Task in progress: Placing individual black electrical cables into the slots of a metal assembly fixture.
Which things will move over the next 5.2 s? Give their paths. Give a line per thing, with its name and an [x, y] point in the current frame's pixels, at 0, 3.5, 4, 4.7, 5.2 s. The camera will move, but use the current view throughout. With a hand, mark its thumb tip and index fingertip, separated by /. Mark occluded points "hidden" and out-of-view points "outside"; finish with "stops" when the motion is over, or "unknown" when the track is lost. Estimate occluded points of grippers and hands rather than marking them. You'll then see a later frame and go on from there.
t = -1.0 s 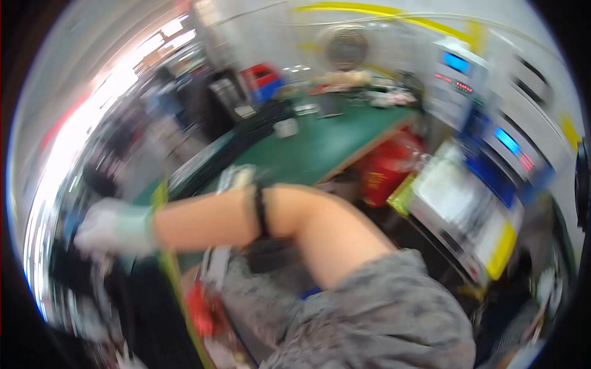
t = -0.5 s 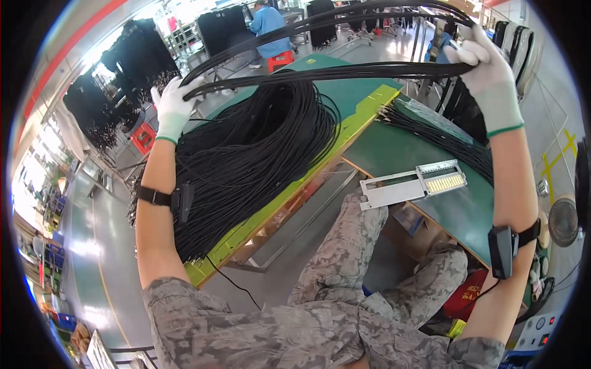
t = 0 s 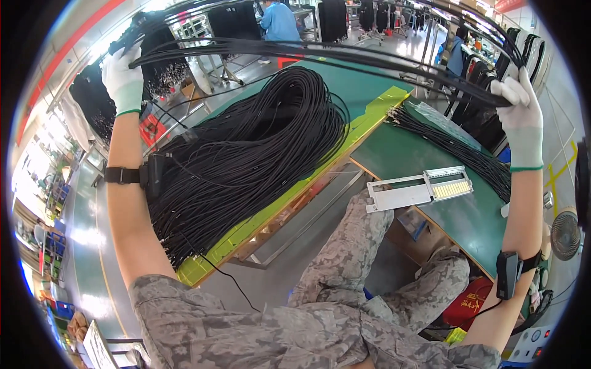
bundle of black cables: [323, 52] [529, 180] [521, 245] [499, 249] [489, 251]
left hand: [140, 57]/[142, 42] [471, 260]/[488, 250] [398, 215]/[399, 213] [439, 194]/[438, 188] [418, 172]/[428, 167]

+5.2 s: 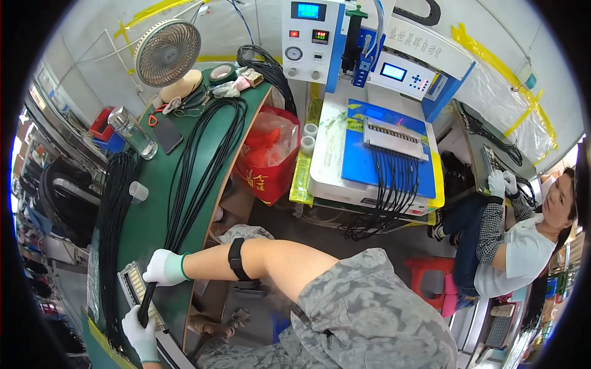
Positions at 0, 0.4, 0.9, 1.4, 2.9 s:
bundle of black cables: [196, 184] [194, 184] [195, 187] [195, 182] [172, 220]
slotted metal assembly fixture: [152, 323] [157, 323] [170, 329] [173, 327] [155, 356]
left hand: [150, 323]/[139, 312] [163, 355]/[151, 350] [180, 352]/[158, 344] [193, 346]/[167, 344] [170, 327]/[137, 331]
right hand: [158, 285]/[156, 279] [157, 285]/[156, 277] [157, 284]/[156, 276] [159, 285]/[157, 277] [163, 275]/[160, 264]

